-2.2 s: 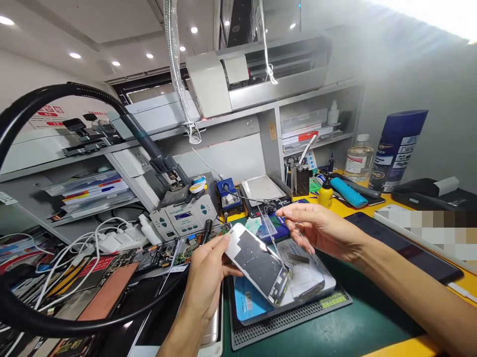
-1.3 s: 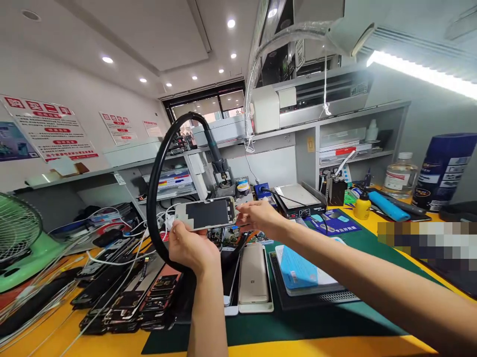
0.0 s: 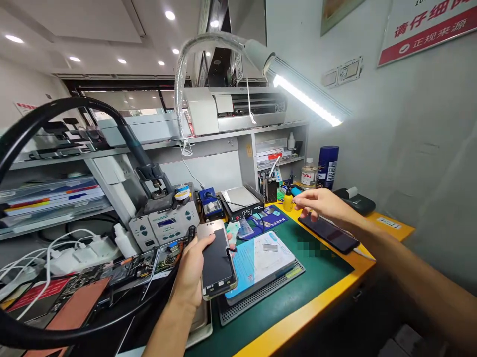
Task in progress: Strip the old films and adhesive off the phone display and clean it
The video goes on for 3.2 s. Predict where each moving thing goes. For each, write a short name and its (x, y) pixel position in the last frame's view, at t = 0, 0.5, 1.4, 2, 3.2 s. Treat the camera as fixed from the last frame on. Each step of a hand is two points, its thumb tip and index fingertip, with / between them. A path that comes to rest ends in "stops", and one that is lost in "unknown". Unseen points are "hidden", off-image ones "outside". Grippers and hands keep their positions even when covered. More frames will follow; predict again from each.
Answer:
phone display panel: (216, 259) (214, 258) (221, 267) (224, 268) (233, 271)
white toothbrush: (274, 168) (274, 168) (274, 168) (272, 165) (259, 228)
small grey metal blade: (270, 247) (270, 248) (273, 213) hidden hidden
left hand: (217, 235)/(222, 230) (213, 236)/(224, 233) (226, 238)/(228, 234) (230, 239)/(235, 237) (236, 245)/(240, 244)
right hand: (290, 202)/(293, 207) (272, 247)/(275, 243) (271, 207)/(272, 203) (271, 155)/(274, 153) (251, 231)/(246, 235)

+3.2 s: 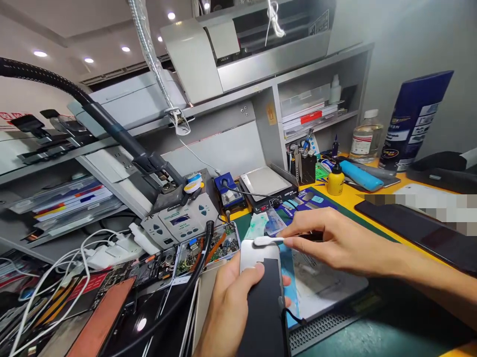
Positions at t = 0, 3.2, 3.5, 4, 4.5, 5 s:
white toothbrush: (302, 238) hidden (292, 246) (294, 241) (293, 243) (296, 240)
left hand: (264, 259)/(271, 254) (260, 264)/(268, 253) (261, 262)/(270, 252) (261, 261)/(266, 248) (262, 260)/(266, 247) (261, 259)/(262, 247)

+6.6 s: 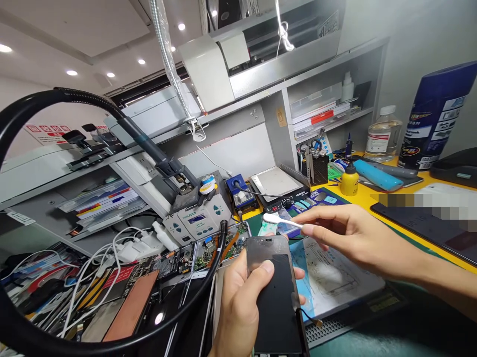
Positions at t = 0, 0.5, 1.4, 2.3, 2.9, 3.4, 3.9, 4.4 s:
white toothbrush: (309, 228) (303, 246) (305, 229) (306, 228) (307, 230) (305, 235) (306, 230) (307, 221)
right hand: (292, 241)/(286, 232) (297, 247)/(288, 249) (299, 236)/(293, 233) (301, 231)/(296, 230) (308, 234)/(300, 236) (307, 238)/(299, 241) (303, 234)/(298, 236) (304, 225)/(299, 226)

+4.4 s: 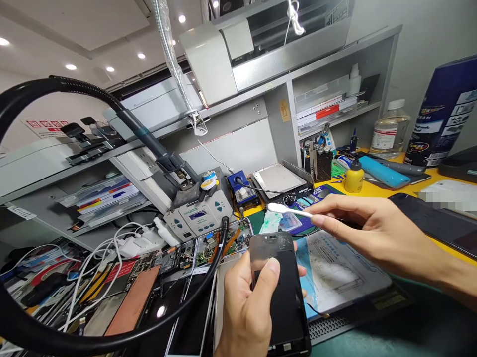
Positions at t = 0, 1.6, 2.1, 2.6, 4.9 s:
phone display panel: (279, 295) (260, 257) (267, 245) (265, 246) (223, 262)
white toothbrush: (315, 216) (319, 209) (318, 218) (316, 216) (293, 286)
left hand: (281, 253)/(287, 247) (260, 242)/(272, 240) (255, 256)/(264, 221) (256, 254)/(260, 222) (194, 236)/(227, 232)
right hand: (312, 221)/(305, 222) (314, 211)/(319, 225) (311, 223)/(310, 233) (308, 223)/(303, 225) (299, 299)/(283, 283)

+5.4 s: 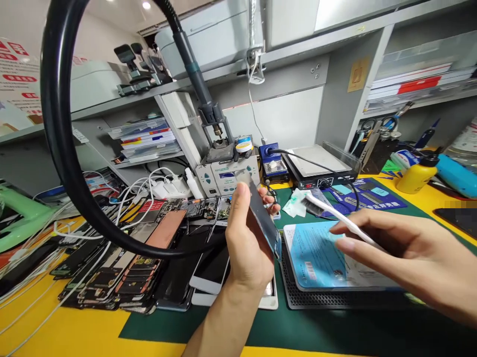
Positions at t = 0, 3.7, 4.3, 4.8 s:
phone display panel: (261, 218) (300, 219) (287, 201) (302, 215)
white toothbrush: (352, 227) (405, 322) (424, 283) (399, 226)
left hand: (242, 184)/(260, 188) (322, 229)/(266, 184) (292, 201)/(273, 177) (272, 191)/(303, 180)
right hand: (334, 244)/(335, 247) (357, 264)/(344, 265) (380, 251)/(369, 243) (355, 243)/(389, 280)

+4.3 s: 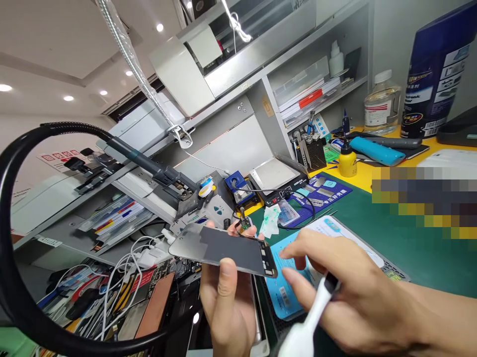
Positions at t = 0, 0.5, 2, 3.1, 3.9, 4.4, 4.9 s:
phone display panel: (224, 250) (237, 259) (242, 254) (249, 251) (241, 256) (224, 270) (225, 267)
white toothbrush: (325, 293) (307, 240) (303, 244) stops
left hand: (220, 254)/(213, 228) (204, 250)/(235, 223) (210, 247)/(243, 227) (228, 241)/(262, 229) (217, 250)/(243, 227) (202, 284)/(226, 242) (201, 276)/(221, 243)
right hand: (295, 272)/(286, 268) (279, 271)/(307, 299) (281, 283)/(302, 293) (277, 276)/(294, 302) (282, 275)/(294, 294) (281, 282)/(294, 289) (281, 279)/(290, 294)

